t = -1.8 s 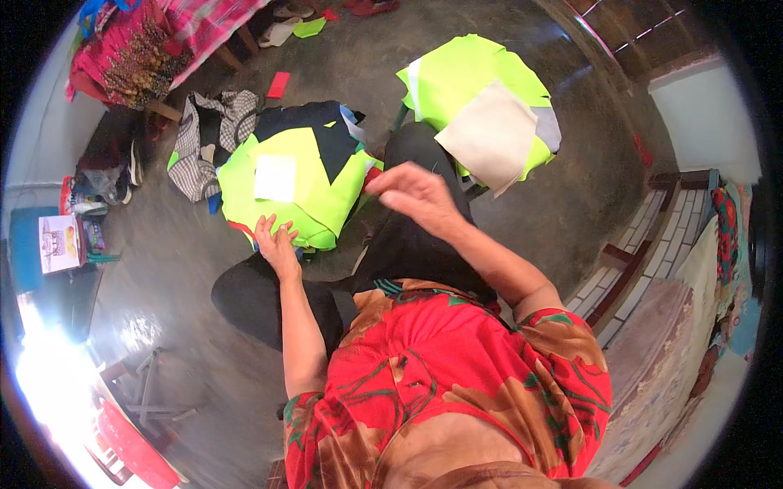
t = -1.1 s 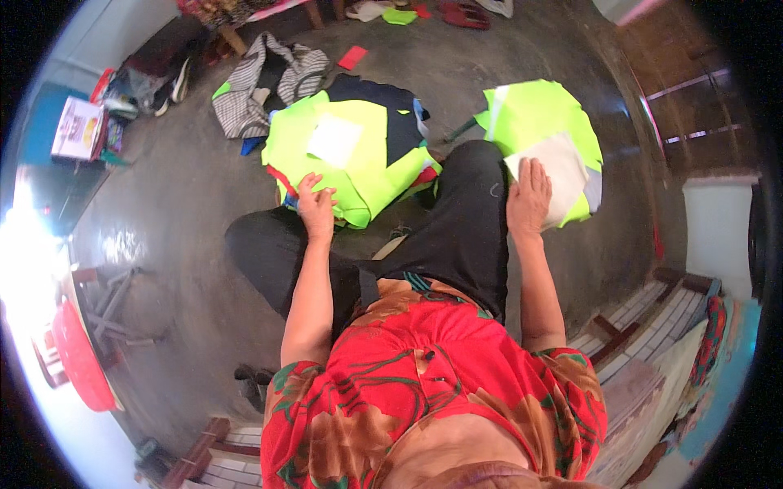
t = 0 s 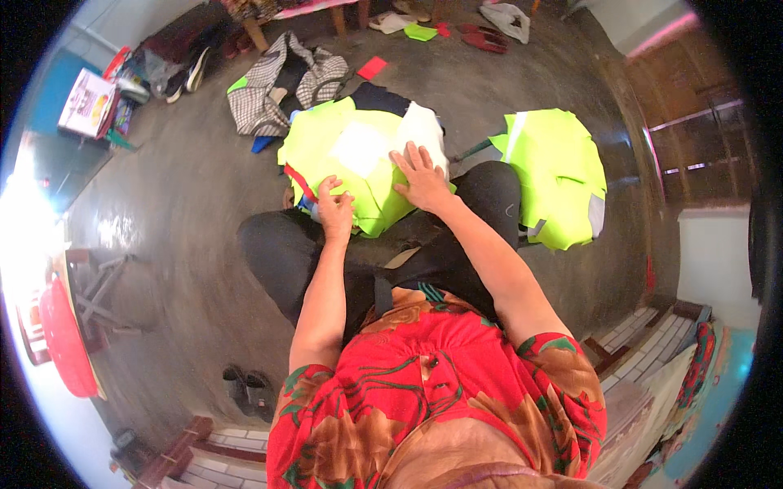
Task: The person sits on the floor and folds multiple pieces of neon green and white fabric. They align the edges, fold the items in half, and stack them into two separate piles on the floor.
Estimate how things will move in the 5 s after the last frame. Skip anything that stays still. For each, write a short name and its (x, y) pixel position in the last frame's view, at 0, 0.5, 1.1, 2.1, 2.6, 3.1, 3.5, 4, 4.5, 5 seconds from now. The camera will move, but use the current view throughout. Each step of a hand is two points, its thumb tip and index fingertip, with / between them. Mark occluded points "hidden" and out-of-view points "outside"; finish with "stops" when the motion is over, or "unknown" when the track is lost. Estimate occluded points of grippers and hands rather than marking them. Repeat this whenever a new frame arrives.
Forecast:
small neon green fabric piece: (565, 205) (565, 205) (566, 201) (503, 198) (443, 203) (397, 153) (375, 81) (380, 106) stops
left hand: (346, 196)/(334, 177) (339, 196)/(327, 178) (336, 196)/(325, 179) (340, 196)/(328, 178) (413, 199)/(407, 182) (388, 144)/(385, 130) (372, 97)/(357, 80) (370, 140)/(353, 127) (371, 183)/(366, 173) (372, 183)/(368, 175)
right hand: (399, 188)/(394, 155) (422, 187)/(424, 148) (550, 200)/(572, 198) (533, 183)/(516, 169) (456, 181)/(440, 174) (464, 174)/(446, 171) (452, 179)/(440, 179) (448, 182)/(435, 181) (441, 187)/(429, 188) (550, 191)/(554, 188)

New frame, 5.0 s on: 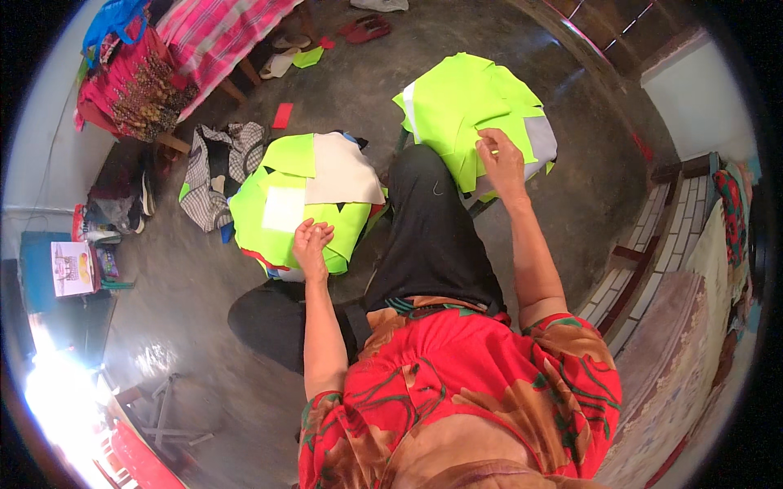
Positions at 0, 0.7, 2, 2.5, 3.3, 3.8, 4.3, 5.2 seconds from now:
long neon green fabric strip: (447, 112) (446, 116) (416, 162) (399, 211) (389, 232) (362, 229) (298, 272) (288, 251)
left hand: (318, 226)/(312, 220) (319, 226)/(314, 219) (317, 225)/(314, 219) (377, 221)/(389, 219) (365, 252)/(358, 235) (285, 270)/(267, 258) (204, 327)/(191, 324) (196, 316)/(191, 306)
right hand: (476, 145)/(481, 139) (464, 132)/(469, 136) (417, 202)/(422, 193) (391, 268)/(390, 263) (475, 113)/(487, 99) (499, 99)/(501, 92) (379, 168)/(377, 157) (406, 140)/(402, 132)

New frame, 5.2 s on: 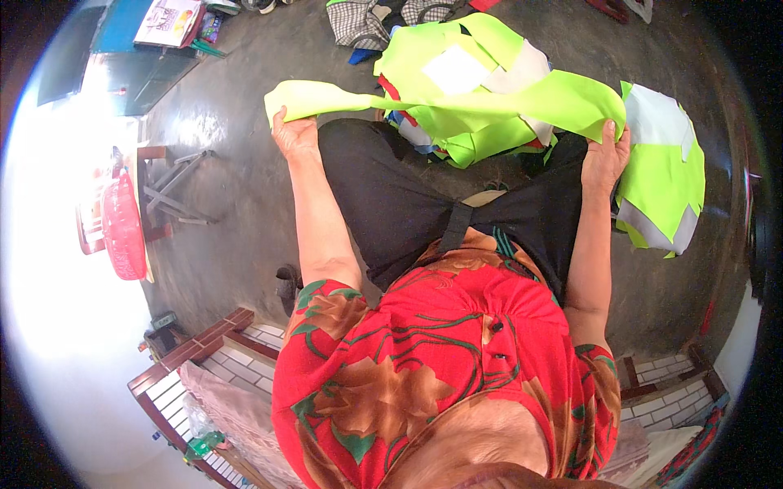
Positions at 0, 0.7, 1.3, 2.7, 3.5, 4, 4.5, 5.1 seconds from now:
long neon green fabric strip: (440, 110) (519, 105) (545, 136) (561, 124) (449, 95) (465, 102) stops
left hand: (283, 106)/(284, 94) (352, 69)/(349, 57) (410, 93)/(404, 77) (419, 104)/(399, 95) (389, 92)/(412, 91) (405, 105)/(385, 89) (391, 104)/(373, 91) (403, 102)/(389, 97)
right hand: (611, 121)/(612, 112) (711, 213)/(713, 185) (717, 255)/(719, 245) (741, 227)/(744, 218) (497, 64)/(470, 54) (529, 136)/(533, 115) (524, 145)/(534, 128) (521, 146)/(534, 132)

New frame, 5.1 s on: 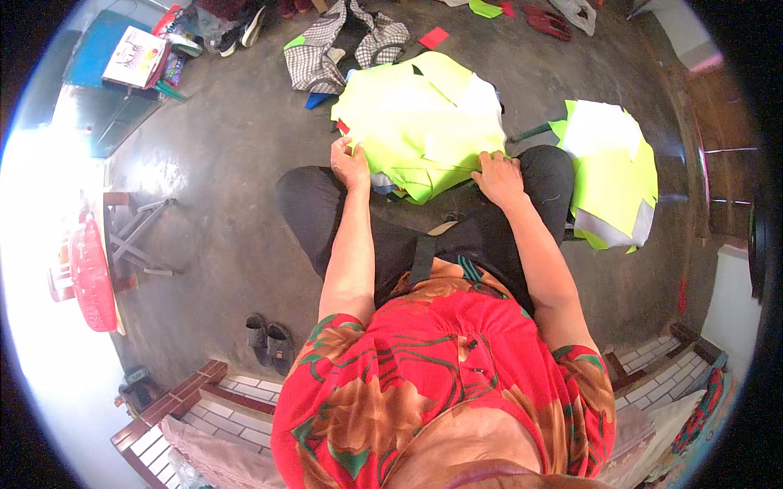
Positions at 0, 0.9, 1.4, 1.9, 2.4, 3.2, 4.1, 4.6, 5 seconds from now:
long neon green fabric strip: (422, 137) (427, 135) (456, 134) stops
wide neon green fabric piece: (609, 186) (609, 186) (609, 186) (608, 188) (608, 185) (581, 179) (462, 141) (490, 54) (432, 89)
left hand: (360, 144)/(347, 140) (424, 167)/(416, 138) (422, 168)/(418, 140) (423, 169)/(421, 141) (424, 169)/(422, 141) (429, 168)/(422, 135) (430, 154)/(437, 132) (451, 26)/(461, 26) (382, 94)/(381, 95)
right hand: (476, 175)/(487, 161) (498, 162)/(505, 148) (624, 214)/(637, 217) (625, 207)/(635, 210) (629, 198)/(637, 204) (572, 145)/(575, 145) (497, 148)/(494, 146) (483, 148)/(487, 140) (469, 151)/(469, 145)

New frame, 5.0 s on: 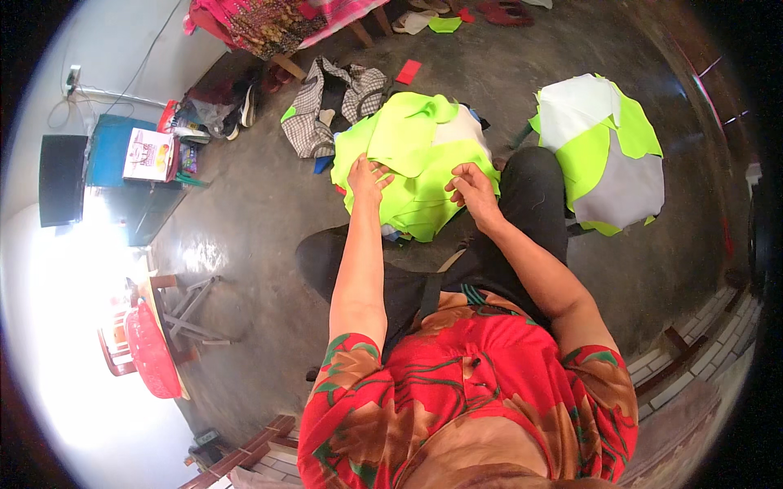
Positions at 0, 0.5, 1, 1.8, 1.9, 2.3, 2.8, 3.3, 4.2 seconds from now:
wide neon green fabric piece: (406, 132) (395, 136) (390, 134) (356, 154) (353, 156) (386, 144) stops
left hand: (365, 150)/(367, 150) (388, 160)/(378, 145) (379, 150)/(375, 151) (359, 180)/(344, 169) (377, 186)/(365, 170) (384, 193)/(373, 174) stops
right hand: (455, 180)/(454, 174) (451, 189)/(449, 187) (448, 192)/(448, 189) (448, 193)/(447, 192) (449, 194)/(447, 193) (441, 195)/(438, 193) (457, 198)/(454, 194) (618, 136)/(624, 126) (622, 121)/(625, 121)

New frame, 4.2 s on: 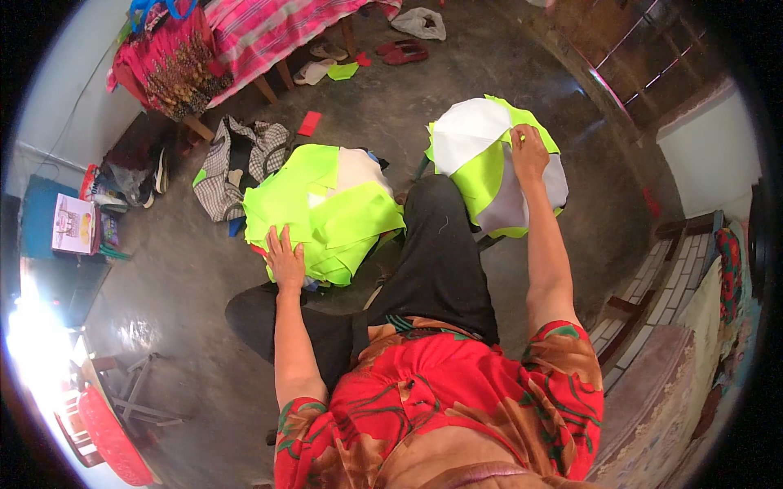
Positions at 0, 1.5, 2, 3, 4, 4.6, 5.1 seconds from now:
white fabric piece: (469, 131) (365, 216) (342, 156) (344, 192) (342, 190) (341, 146) (336, 182)
left hand: (299, 246)/(284, 228) (353, 228)/(349, 222) (331, 150)/(334, 142) (331, 212)/(318, 205) (324, 199)/(317, 206) (306, 122)/(313, 123) (302, 193)/(295, 189)
right hand: (514, 131)/(517, 131) (370, 258)/(367, 252) (378, 271)/(377, 263) (379, 266)/(378, 256) stops

